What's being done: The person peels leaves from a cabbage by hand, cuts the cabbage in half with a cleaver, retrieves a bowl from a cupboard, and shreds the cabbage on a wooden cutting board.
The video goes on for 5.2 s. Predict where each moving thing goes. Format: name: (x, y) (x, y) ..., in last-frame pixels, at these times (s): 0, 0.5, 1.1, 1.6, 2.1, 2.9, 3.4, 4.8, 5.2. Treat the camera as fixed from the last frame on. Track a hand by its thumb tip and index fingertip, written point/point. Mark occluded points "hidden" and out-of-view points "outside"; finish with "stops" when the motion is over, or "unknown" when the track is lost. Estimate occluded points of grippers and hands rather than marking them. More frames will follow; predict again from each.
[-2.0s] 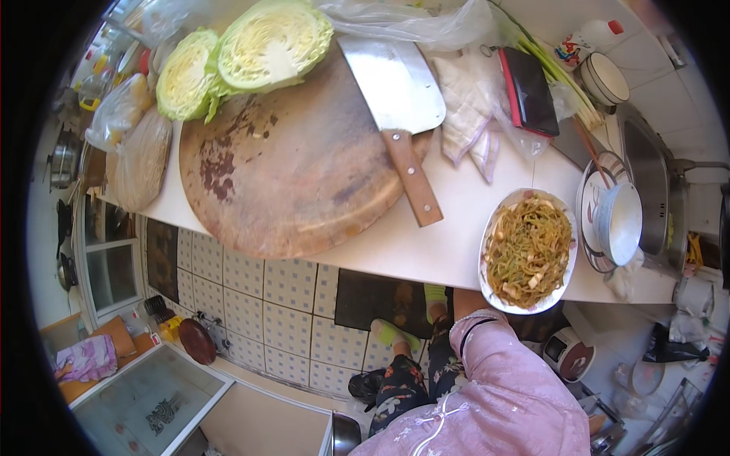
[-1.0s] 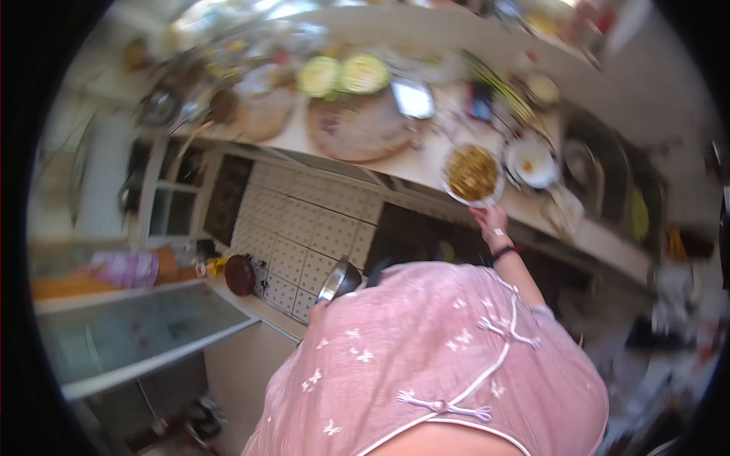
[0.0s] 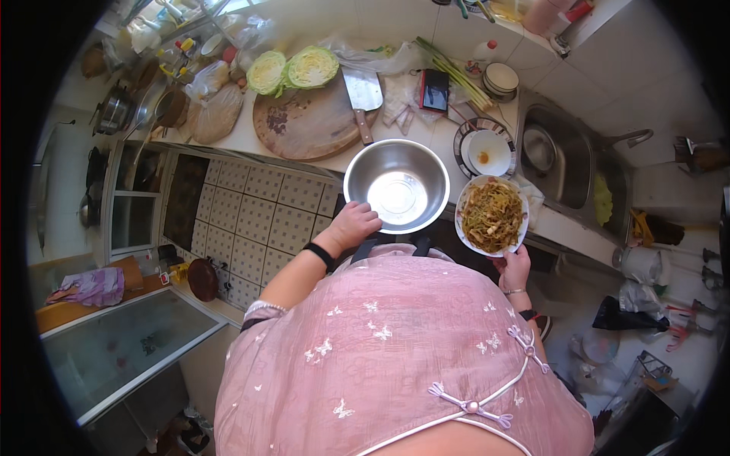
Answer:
white dish of stir-fried food: (492, 215) (508, 220) (538, 233) (545, 272) (540, 280) (555, 207) hidden hidden hidden
stainless steel bowl: (396, 186) (414, 147) (459, 22) stops
cleaver with wooden handle: (363, 97) (363, 97) (363, 97) (363, 97) (363, 97) (363, 97) (363, 97) (443, 21) (439, 16)
cabbage half: (311, 67) (311, 67) (311, 67) (311, 67) (311, 67) (311, 67) (311, 67) outside outside
left hand: (372, 229)/(373, 227) (385, 183)/(399, 162) (387, 119)/(397, 112) (417, 95)/(424, 96) (416, 85)/(421, 86) (396, 66)/(397, 69) (348, 36)/(347, 38) outside outside
right hand: (504, 250)/(505, 239) (502, 269)/(505, 259) (478, 290)/(484, 287) (478, 326)/(486, 329) (483, 328)/(488, 332) (532, 136)/(542, 144) (440, 20)/(445, 18) (420, 8)/(431, 4) (416, 1)/outside

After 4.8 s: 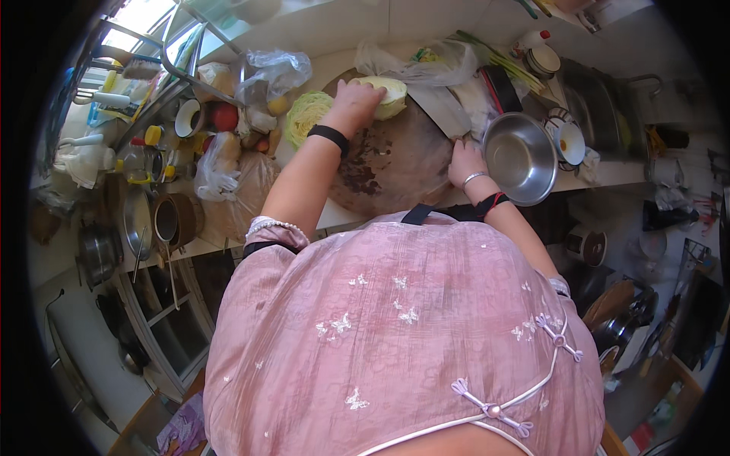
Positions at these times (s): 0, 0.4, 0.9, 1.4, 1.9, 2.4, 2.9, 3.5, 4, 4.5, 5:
cleaver with wooden handle: (443, 115) (439, 116) (422, 148) (421, 128) (418, 132) (416, 136) (414, 138) (411, 139) (409, 126) (407, 121) (401, 124)
cabbage half: (378, 98) (389, 151) (388, 150) (389, 150) (388, 150) stops
left hand: (367, 110)/(382, 92) (377, 161)/(395, 145) (386, 169)/(398, 159) (384, 169)/(403, 153) (380, 170)/(402, 154) (379, 174)/(401, 155) stops
right hand: (456, 164)/(459, 141) (451, 162)/(458, 136) (452, 181)/(449, 176) (438, 165)/(436, 164) (438, 166)/(436, 167) (443, 169)/(439, 170) (446, 169)/(441, 171) (444, 168)/(440, 170) (438, 159)/(434, 163) (429, 157)/(425, 159) (423, 159)/(422, 162)

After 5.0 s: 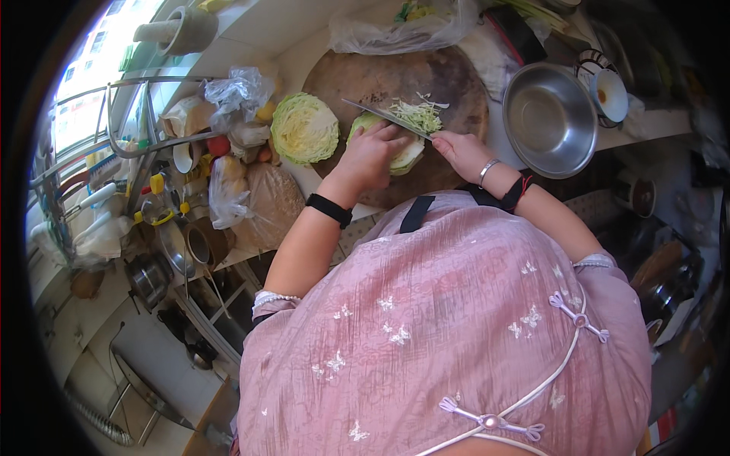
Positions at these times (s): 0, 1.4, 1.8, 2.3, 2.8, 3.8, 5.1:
left hand: (387, 172)/(410, 140) (384, 167)/(408, 139) (387, 168)/(408, 142) (381, 168)/(406, 141) (382, 167)/(404, 144) (382, 169)/(403, 141) (381, 168)/(390, 147)
right hand: (435, 142)/(436, 142) (436, 138)/(435, 139) (446, 150)/(448, 154) (437, 140)/(434, 137) (444, 144)/(444, 144) (441, 133)/(448, 148) (442, 152)/(446, 156)

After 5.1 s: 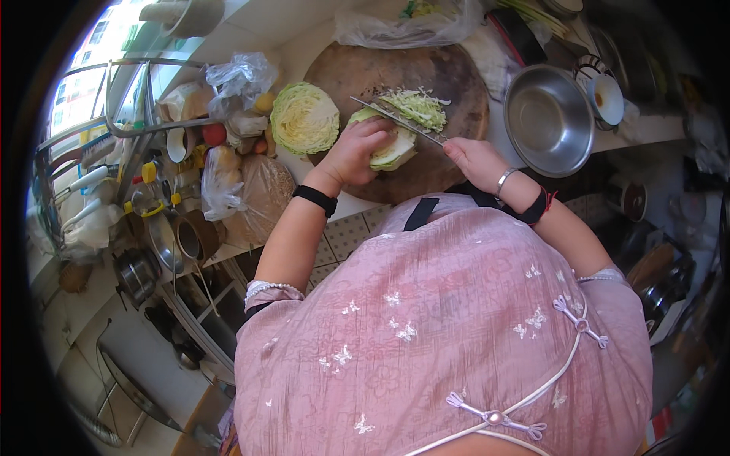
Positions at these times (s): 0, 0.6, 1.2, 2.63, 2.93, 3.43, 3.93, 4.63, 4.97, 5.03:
cleaver with wooden handle: (400, 122) (419, 116) (395, 126) (401, 117) (413, 137) (390, 123) (421, 120) (419, 152) stops
cabbage half: (383, 138) (397, 150) stops
left hand: (381, 160)/(391, 139) (393, 175)/(404, 151) (391, 175)/(402, 148) (394, 174)/(403, 150) (391, 175)/(403, 151) (392, 176)/(403, 153) (408, 187)/(414, 156) (404, 187)/(420, 158) stops
right hand: (444, 146)/(447, 151) (464, 141)/(464, 148) (438, 152)/(441, 152) (441, 145)/(442, 150) (465, 158)/(463, 160) (432, 141)/(437, 147) (480, 152)/(480, 157) (471, 180)/(473, 174) (472, 175)/(473, 172) (472, 173)/(473, 171)

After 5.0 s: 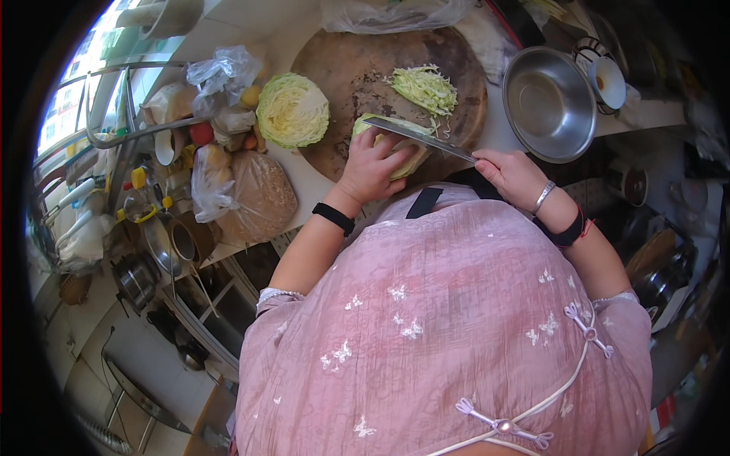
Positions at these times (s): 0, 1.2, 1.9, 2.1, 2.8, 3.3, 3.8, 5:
cleaver with wooden handle: (420, 138) (420, 144) (410, 135) (401, 129) (411, 135) (417, 142) (392, 128) (412, 139)
right hand: (473, 161)/(473, 158) (477, 173)/(478, 168) (462, 161)/(461, 157) (451, 155)/(453, 151) (470, 163)/(468, 158) (473, 171)/(473, 169) (447, 155)/(451, 156) (473, 168)/(474, 167)

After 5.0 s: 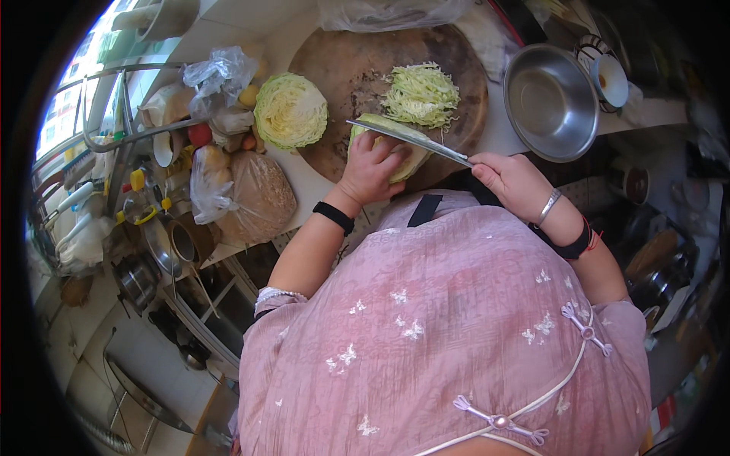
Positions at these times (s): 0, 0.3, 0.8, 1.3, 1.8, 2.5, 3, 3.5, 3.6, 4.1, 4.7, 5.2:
cleaver with wooden handle: (411, 139) (417, 144) (413, 140) (393, 128) (400, 104) (413, 76) (402, 89) (484, 127) (503, 122) (484, 82) (452, 87) (571, 118)
cabbage half: (390, 147) (391, 148) (390, 148) (389, 149) (390, 148) (379, 149) (375, 159) stops
pile of shredded cabbage: (421, 95) (421, 95) (421, 95) (421, 95) (421, 95) (421, 95) (421, 95) (421, 95) (421, 95) (418, 87) (416, 72) (568, 81)
left hand: (400, 180)/(410, 151) (401, 180)/(410, 150) (402, 180)/(411, 151) (402, 181)/(409, 152) (398, 180)/(405, 154) (378, 192)/(369, 153) (459, 154)/(467, 105) (427, 90)/(413, 56) (403, 80)/(386, 51) (444, 105)/(390, 101) (415, 71)/(382, 68) (568, 95)/(535, 57)
right hand: (473, 168)/(474, 167) (477, 176)/(480, 177) (457, 163)/(460, 163) (441, 149)/(444, 150) (446, 121)/(452, 129) (471, 119)/(495, 98) (464, 135)/(496, 110) (528, 174)/(563, 154) (548, 178)/(578, 160) (517, 111)/(503, 124) (486, 118)/(475, 132) (591, 184)/(574, 170)

